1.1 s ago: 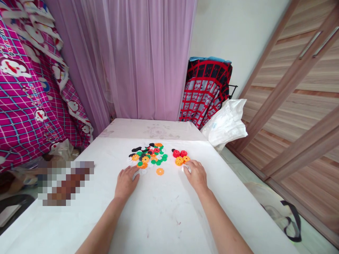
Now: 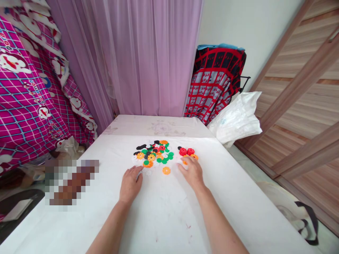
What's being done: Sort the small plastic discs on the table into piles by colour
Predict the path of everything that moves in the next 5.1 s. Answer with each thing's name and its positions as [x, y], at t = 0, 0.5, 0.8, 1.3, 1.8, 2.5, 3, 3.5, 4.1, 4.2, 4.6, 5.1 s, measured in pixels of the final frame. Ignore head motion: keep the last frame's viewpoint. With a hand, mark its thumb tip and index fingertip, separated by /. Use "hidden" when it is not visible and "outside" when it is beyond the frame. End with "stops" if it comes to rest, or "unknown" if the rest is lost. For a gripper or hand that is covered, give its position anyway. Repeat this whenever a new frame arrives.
white plastic disc: [183, 166] [200, 166] [199, 166] [200, 166] [200, 166] hidden hidden hidden hidden hidden hidden hidden
white plastic disc: hidden hidden hidden [151, 174] [150, 174] [201, 165] [200, 166] hidden hidden hidden hidden hidden
left hand: [140, 174]/[143, 168] [140, 174]/[143, 168] [140, 174]/[143, 168] [139, 174]/[143, 168] [139, 174]/[144, 168] [140, 174]/[144, 169] [141, 174]/[144, 169] [139, 174]/[144, 169] [131, 170]/[134, 164] [131, 170]/[135, 164] [134, 170]/[136, 164] [135, 170]/[137, 165]
right hand: [179, 164]/[180, 161] [199, 166]/[199, 164] [200, 166]/[200, 164] [171, 171]/[168, 171] [149, 178]/[151, 174] [201, 165]/[202, 163] [201, 166]/[201, 164] [189, 167]/[186, 167] [147, 178]/[150, 173] stops

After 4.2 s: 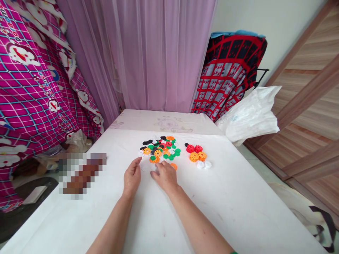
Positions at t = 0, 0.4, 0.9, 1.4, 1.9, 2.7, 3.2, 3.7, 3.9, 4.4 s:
white plastic disc: [155, 169] [154, 168] [154, 168] [154, 168] [157, 169] [184, 171] [189, 167] [200, 165] stops
left hand: [138, 164]/[141, 159] [140, 165]/[143, 159] [141, 165]/[143, 159] [141, 165]/[143, 159] [143, 166]/[145, 160] [162, 179]/[158, 167] [161, 175]/[159, 162] [159, 175]/[159, 163] [159, 176]/[159, 164] [148, 168]/[150, 161]
right hand: [152, 171]/[155, 168] [154, 170]/[155, 167] [154, 171]/[155, 167] [154, 170]/[155, 166] [160, 168]/[159, 168] [185, 173]/[185, 169] [189, 169]/[190, 166] [201, 165]/[203, 162] [203, 165]/[204, 161] [169, 167]/[170, 164]

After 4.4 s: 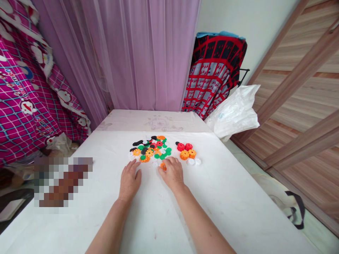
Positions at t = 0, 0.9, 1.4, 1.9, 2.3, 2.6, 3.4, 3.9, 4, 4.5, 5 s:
orange plastic disc: [164, 167] [164, 167] [164, 167] [164, 167] [159, 164] [157, 162] [157, 162] [166, 160] [168, 160] [176, 157] [177, 157]
white plastic disc: [158, 164] [195, 160] [197, 161] [197, 162] [197, 162] [197, 162] [197, 162] hidden hidden hidden hidden
left hand: [139, 170]/[141, 163] [140, 171]/[141, 163] [139, 171]/[141, 163] [140, 171]/[142, 165] [141, 172]/[145, 166] [141, 172]/[146, 166] [156, 175]/[160, 164] [163, 173]/[166, 163] [166, 173]/[168, 163] [174, 169]/[175, 160] [175, 167]/[175, 157]
right hand: [160, 167]/[161, 164] [193, 160]/[194, 159] [198, 161]/[199, 160] [177, 173]/[174, 174] [166, 175]/[159, 171] [158, 167]/[159, 162] [168, 170]/[162, 165] [200, 156]/[196, 155] [202, 155]/[198, 155] [202, 158]/[198, 156] [199, 158]/[195, 157]

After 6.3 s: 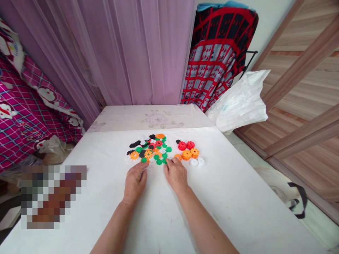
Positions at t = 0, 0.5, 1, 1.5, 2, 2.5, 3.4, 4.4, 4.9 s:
green plastic disc: [165, 161] [164, 163] [152, 172] [152, 172] [152, 172] [152, 172] hidden hidden hidden
green plastic disc: [159, 162] [159, 162] [159, 162] [158, 162] [159, 165] [157, 167] [152, 172] [152, 172] hidden
green plastic disc: hidden hidden [165, 156] [165, 156] [165, 156] [165, 156] [165, 155] [155, 170] [153, 172]
left hand: [145, 170]/[148, 165] [143, 169]/[147, 164] [132, 165]/[136, 159] [125, 164]/[130, 158] stops
right hand: [166, 165]/[165, 160] [164, 166]/[164, 164] [155, 171]/[155, 166] [159, 166]/[160, 162] [163, 167]/[161, 165] [157, 170]/[157, 167] [164, 163]/[165, 157] [155, 174]/[155, 172] [154, 176]/[154, 172]

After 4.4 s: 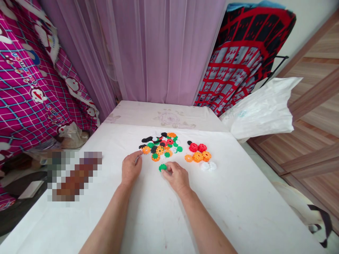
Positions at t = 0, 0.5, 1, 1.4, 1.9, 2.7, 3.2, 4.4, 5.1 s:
green plastic disc: [167, 155] [167, 155] [167, 155] [167, 154] [163, 166] [162, 168] [161, 168] [161, 168] hidden
right hand: [164, 170]/[164, 168] [163, 172]/[164, 168] [164, 169]/[165, 166] [168, 157]/[168, 153] [165, 169]/[165, 164] [161, 171]/[162, 167] [171, 160]/[172, 156] [164, 171]/[163, 167] [170, 160]/[169, 153]

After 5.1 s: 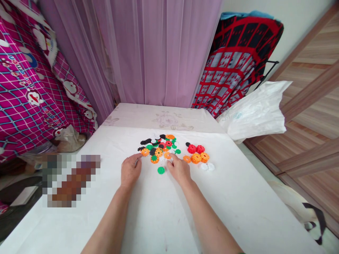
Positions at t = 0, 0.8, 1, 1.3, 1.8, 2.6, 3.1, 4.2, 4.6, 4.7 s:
orange plastic disc: [168, 155] [182, 160] [186, 159] [186, 159] [184, 160] [181, 161] [182, 160] hidden hidden hidden
orange plastic disc: [159, 152] [159, 152] [159, 152] [159, 152] [159, 152] [159, 152] [159, 152] [170, 154] [184, 160] [184, 160]
right hand: [169, 162]/[168, 155] [181, 162]/[185, 159] [185, 162]/[189, 158] [186, 166]/[187, 161] [184, 164]/[184, 162] [183, 165]/[183, 163] [184, 164]/[183, 161] [175, 153]/[171, 150] [189, 159]/[186, 160] [189, 159]/[186, 160]

